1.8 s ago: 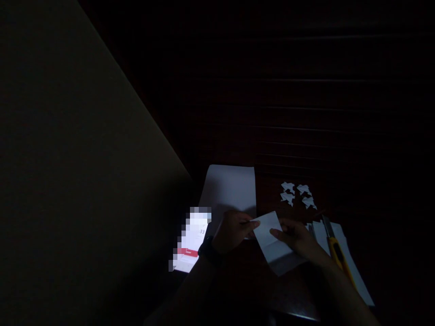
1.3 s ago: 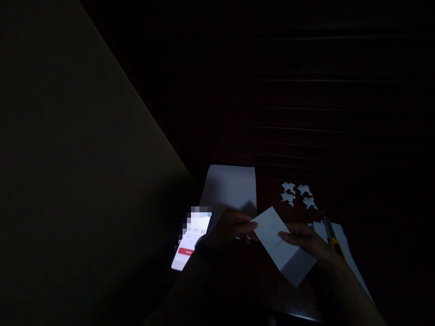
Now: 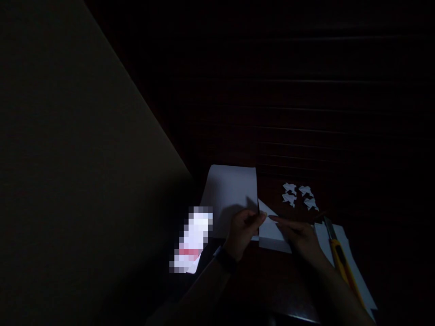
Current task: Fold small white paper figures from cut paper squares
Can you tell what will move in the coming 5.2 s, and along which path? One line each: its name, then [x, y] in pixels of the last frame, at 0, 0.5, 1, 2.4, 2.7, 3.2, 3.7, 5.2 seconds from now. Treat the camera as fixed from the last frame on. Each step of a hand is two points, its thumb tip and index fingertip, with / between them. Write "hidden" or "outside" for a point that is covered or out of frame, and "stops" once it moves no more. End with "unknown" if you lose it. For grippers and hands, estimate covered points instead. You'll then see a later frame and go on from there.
small folded white paper: [272, 232] [265, 228] [268, 271] [271, 240] [273, 234] stops
left hand: [264, 215]/[262, 221] [261, 213]/[259, 211] [280, 254]/[279, 252] [272, 229]/[270, 218] [273, 224]/[275, 218] [271, 222]/[273, 217] [275, 221]/[277, 216] [277, 226]/[276, 219]
right hand: [280, 224]/[272, 218] [279, 227]/[275, 207] [283, 251]/[284, 253] [287, 224]/[282, 218] [288, 218]/[285, 213] [284, 215]/[283, 214] [285, 212]/[284, 213] [285, 216]/[286, 218]

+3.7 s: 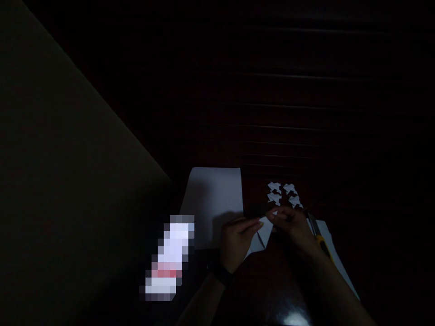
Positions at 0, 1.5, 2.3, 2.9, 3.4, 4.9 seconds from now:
small folded white paper: [260, 236] [260, 239] [260, 238] [262, 236] [260, 233] [258, 255]
left hand: [261, 225]/[263, 219] [263, 230]/[263, 222] [261, 226]/[263, 223] [259, 224]/[266, 224] [256, 220]/[261, 217] [257, 223]/[258, 228]
right hand: [271, 215]/[270, 215] [272, 218]/[272, 220] [272, 220]/[272, 220] [273, 219]/[274, 217] [266, 218]/[270, 228] [260, 232]/[265, 244]

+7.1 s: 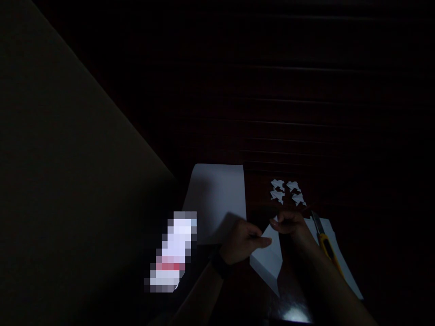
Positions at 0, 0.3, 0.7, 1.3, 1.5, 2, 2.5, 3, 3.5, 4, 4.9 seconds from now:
small folded white paper: [268, 256] [270, 258] [269, 249] [272, 258] [267, 241] [259, 245] [258, 231] [262, 232] [255, 218] [257, 213] [261, 219]
left hand: [272, 242]/[255, 248] [274, 248]/[256, 251] [271, 237]/[256, 245] [275, 246]/[257, 251] [267, 231]/[255, 242] [254, 214]/[258, 220] [252, 213]/[253, 209] [260, 221]/[259, 219] [252, 216]/[247, 206] [254, 213]/[232, 189] [257, 219]/[258, 216]
right hand: [271, 222]/[280, 226] [271, 218]/[279, 227] [274, 214]/[274, 225] [274, 214]/[281, 228] [273, 214]/[274, 227] [261, 227]/[272, 238] [268, 218]/[267, 224] [273, 214]/[272, 221] [276, 228]/[264, 212] [276, 224]/[270, 219] [283, 222]/[273, 213]

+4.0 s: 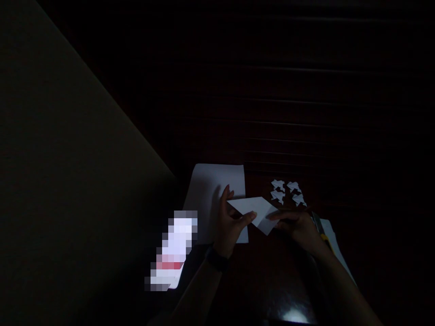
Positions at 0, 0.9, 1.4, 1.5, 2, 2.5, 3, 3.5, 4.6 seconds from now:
small folded white paper: [257, 213] [261, 218] [263, 215] [263, 215] [271, 227] [267, 228] [271, 225] [273, 234] [266, 219]
left hand: [254, 213]/[232, 188] [257, 218]/[258, 216] [260, 220]/[258, 211] [258, 222]/[257, 214] [268, 236]/[271, 230] [257, 214]/[256, 209] [255, 217]/[257, 220] [260, 228]/[265, 232] [249, 208]/[251, 208]
right hand: [276, 223]/[270, 219] [283, 222]/[273, 213] [272, 219]/[269, 206] [274, 217]/[272, 204] [282, 209]/[287, 195] [269, 225]/[267, 224] [279, 221]/[276, 221] [279, 231]/[271, 218] [276, 218]/[266, 211]

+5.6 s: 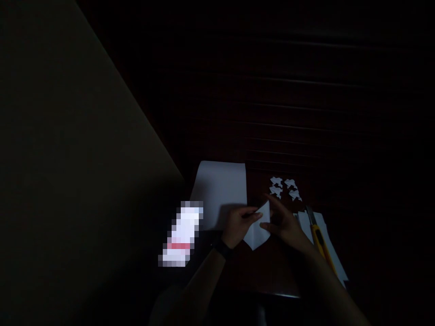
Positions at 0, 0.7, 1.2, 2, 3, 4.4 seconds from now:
small folded white paper: [258, 228] [272, 301] outside outside outside outside
left hand: [261, 214]/[260, 209] [281, 293]/[281, 272] outside/[288, 315] outside outside outside
right hand: [263, 223]/[267, 196] [290, 276]/[288, 272] outside/[302, 318] outside outside outside

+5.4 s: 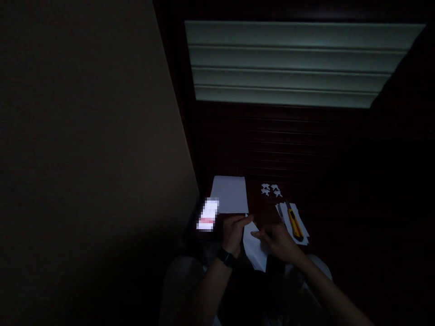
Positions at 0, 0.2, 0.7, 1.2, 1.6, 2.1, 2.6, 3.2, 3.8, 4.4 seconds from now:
small folded white paper: [255, 245] [256, 248] [254, 248] [254, 249] [252, 250] [258, 235] [256, 235] [259, 240] [256, 249] [254, 252]
left hand: [252, 217]/[254, 221] [250, 218]/[252, 222] [250, 217]/[251, 219] [247, 216]/[249, 216] [244, 216]/[246, 217] [243, 224]/[246, 220] [254, 229]/[257, 232] [255, 232]/[257, 234] [253, 235]/[256, 233] [253, 235]/[256, 236]
right hand: [256, 233]/[264, 244] [257, 235]/[264, 248] [259, 240]/[268, 251] [259, 240]/[270, 253] [256, 240]/[266, 253] [265, 231]/[272, 244] [259, 237]/[259, 217] [274, 223]/[269, 230] [278, 230]/[275, 243] [277, 245]/[262, 235]

